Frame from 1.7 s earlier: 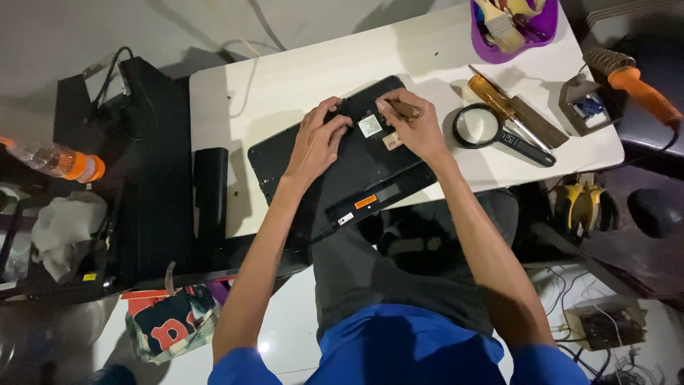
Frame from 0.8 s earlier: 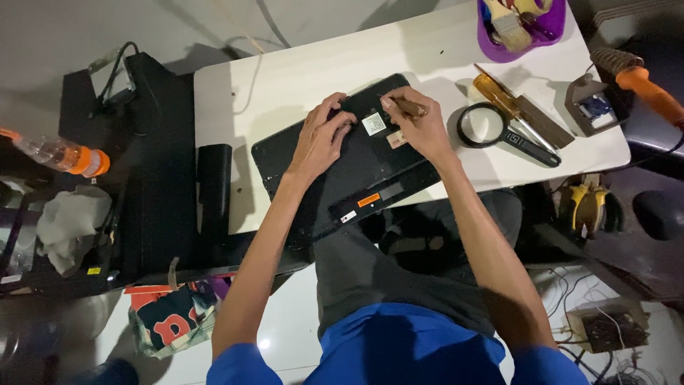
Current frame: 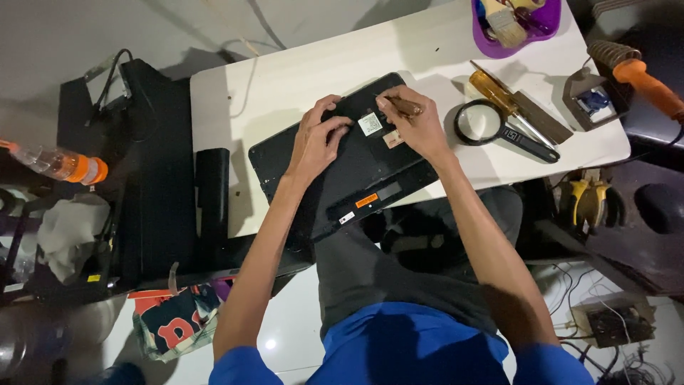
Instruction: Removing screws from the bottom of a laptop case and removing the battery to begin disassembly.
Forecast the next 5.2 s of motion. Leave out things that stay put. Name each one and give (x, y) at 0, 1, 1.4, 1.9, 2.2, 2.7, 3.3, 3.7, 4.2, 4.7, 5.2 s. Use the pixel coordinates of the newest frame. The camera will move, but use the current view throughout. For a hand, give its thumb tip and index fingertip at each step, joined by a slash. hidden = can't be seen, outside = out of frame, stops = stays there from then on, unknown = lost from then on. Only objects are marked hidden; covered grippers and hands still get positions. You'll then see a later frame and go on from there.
left hand: (346, 125)/(351, 124) (345, 123)/(351, 123) (345, 125)/(349, 124) (344, 123)/(351, 125) (344, 124)/(352, 124) (344, 126)/(350, 125) (349, 125)/(353, 122) (348, 123)/(349, 125) (331, 117)/(319, 107) (340, 132)/(329, 104) (339, 131)/(330, 104)

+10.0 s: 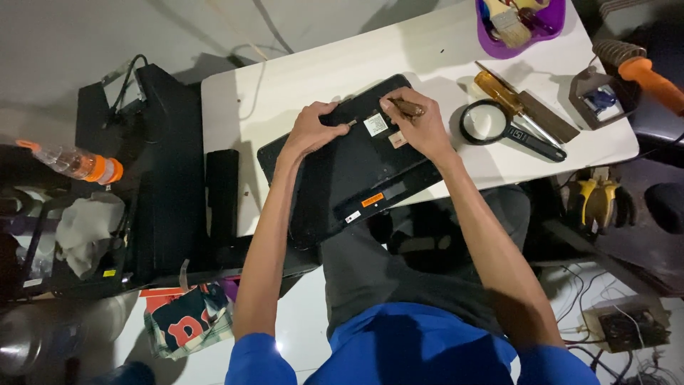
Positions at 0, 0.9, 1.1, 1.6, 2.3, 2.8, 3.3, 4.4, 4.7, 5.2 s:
left hand: (347, 129)/(333, 105) (343, 125)/(335, 103) (348, 122)/(335, 104) (364, 116)/(337, 105) (358, 116)/(340, 108) (353, 118)/(339, 104) (343, 113)/(349, 104) (348, 117)/(347, 119) (347, 118)/(350, 115) (355, 114)/(353, 118)

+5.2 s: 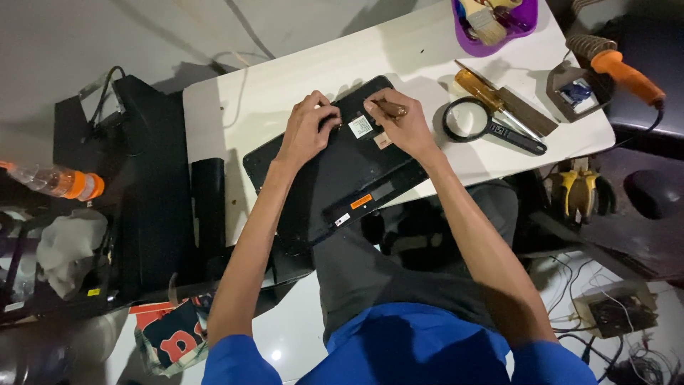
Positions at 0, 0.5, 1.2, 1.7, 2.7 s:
small brown-handled screwdriver: (390, 108) (390, 106) (390, 106) (390, 107) (358, 127)
left hand: (340, 117)/(339, 120) (335, 120)/(335, 124) (320, 120)/(322, 127) (315, 117)/(320, 123) (276, 255)/(271, 263)
right hand: (368, 105)/(366, 103) (366, 102)/(365, 99) (366, 101)/(365, 99) (364, 103)/(366, 101) (341, 127)/(340, 122)

